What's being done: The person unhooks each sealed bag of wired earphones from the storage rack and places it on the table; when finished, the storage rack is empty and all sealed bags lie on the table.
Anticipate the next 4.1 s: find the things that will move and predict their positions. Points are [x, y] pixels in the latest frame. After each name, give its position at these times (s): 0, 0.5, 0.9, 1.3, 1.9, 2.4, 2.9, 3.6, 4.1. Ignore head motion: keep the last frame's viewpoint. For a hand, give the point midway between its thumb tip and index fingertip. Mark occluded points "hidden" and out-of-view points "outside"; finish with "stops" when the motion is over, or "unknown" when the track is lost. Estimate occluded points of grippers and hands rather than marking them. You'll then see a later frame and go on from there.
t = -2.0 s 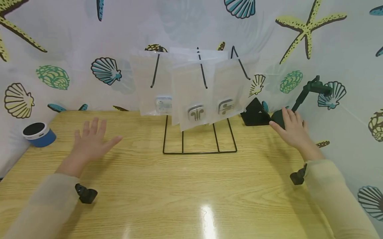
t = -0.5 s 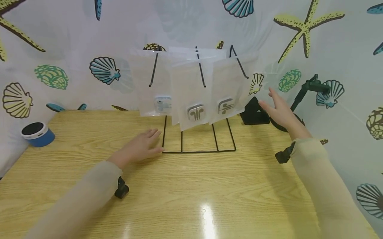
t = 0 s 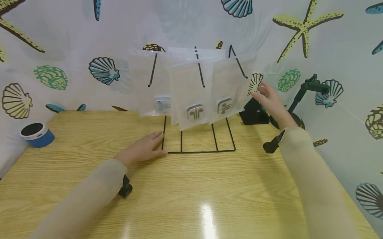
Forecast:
sealed bag of black earphones: [229, 88] [229, 88] [230, 89] [232, 89] [236, 91] [239, 96] [241, 102] [246, 110] [249, 118]
right hand: [240, 89] [232, 88] [231, 89] [233, 92] [236, 95] [239, 98] [243, 103] [248, 112] [252, 118]

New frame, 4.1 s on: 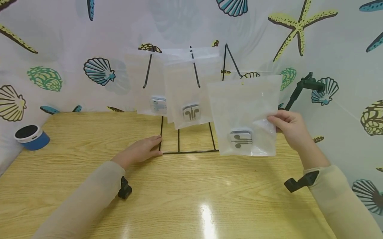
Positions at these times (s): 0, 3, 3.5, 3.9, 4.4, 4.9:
sealed bag of black earphones: [245, 117] hidden [298, 160] [299, 160] [299, 160] [292, 160]

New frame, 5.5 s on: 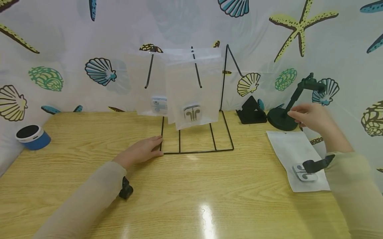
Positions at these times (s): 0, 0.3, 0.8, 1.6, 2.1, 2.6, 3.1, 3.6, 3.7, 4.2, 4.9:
sealed bag of black earphones: [194, 94] [194, 94] [194, 94] [194, 94] [194, 92] [195, 92] [197, 94] [198, 99] [199, 101] [201, 107] [204, 117]
right hand: [268, 113] [251, 105] [228, 98] [207, 92] [205, 94] [205, 96] [206, 97] [209, 101] [209, 101] [211, 106] [215, 115]

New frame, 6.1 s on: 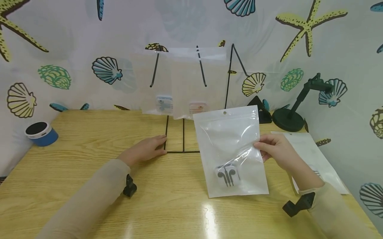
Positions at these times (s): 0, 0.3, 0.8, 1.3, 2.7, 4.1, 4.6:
sealed bag of black earphones: [232, 151] [243, 161] [258, 176] [263, 186] [266, 191] stops
right hand: [237, 142] [246, 150] [257, 162] [260, 168] [267, 172] [250, 129] [230, 109]

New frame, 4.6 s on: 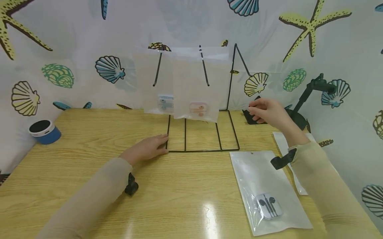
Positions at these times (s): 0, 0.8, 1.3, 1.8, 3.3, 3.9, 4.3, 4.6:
sealed bag of pink earphones: [200, 88] [200, 88] [200, 88] [200, 90] [205, 102] [206, 114] [208, 118] [210, 127]
right hand: [232, 109] [212, 91] [210, 88] [209, 91] [215, 101] [218, 109] [220, 113] [221, 119]

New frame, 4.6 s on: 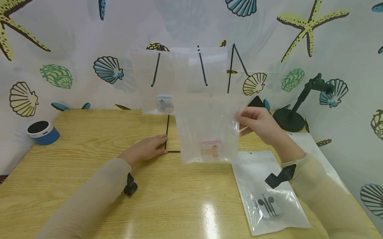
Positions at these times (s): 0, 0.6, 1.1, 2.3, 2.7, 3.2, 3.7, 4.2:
sealed bag of pink earphones: [209, 127] [207, 157] [205, 177] [209, 194] stops
right hand: [220, 119] [218, 142] [215, 158] [215, 167] [215, 167] [215, 167] [218, 166] [221, 159]

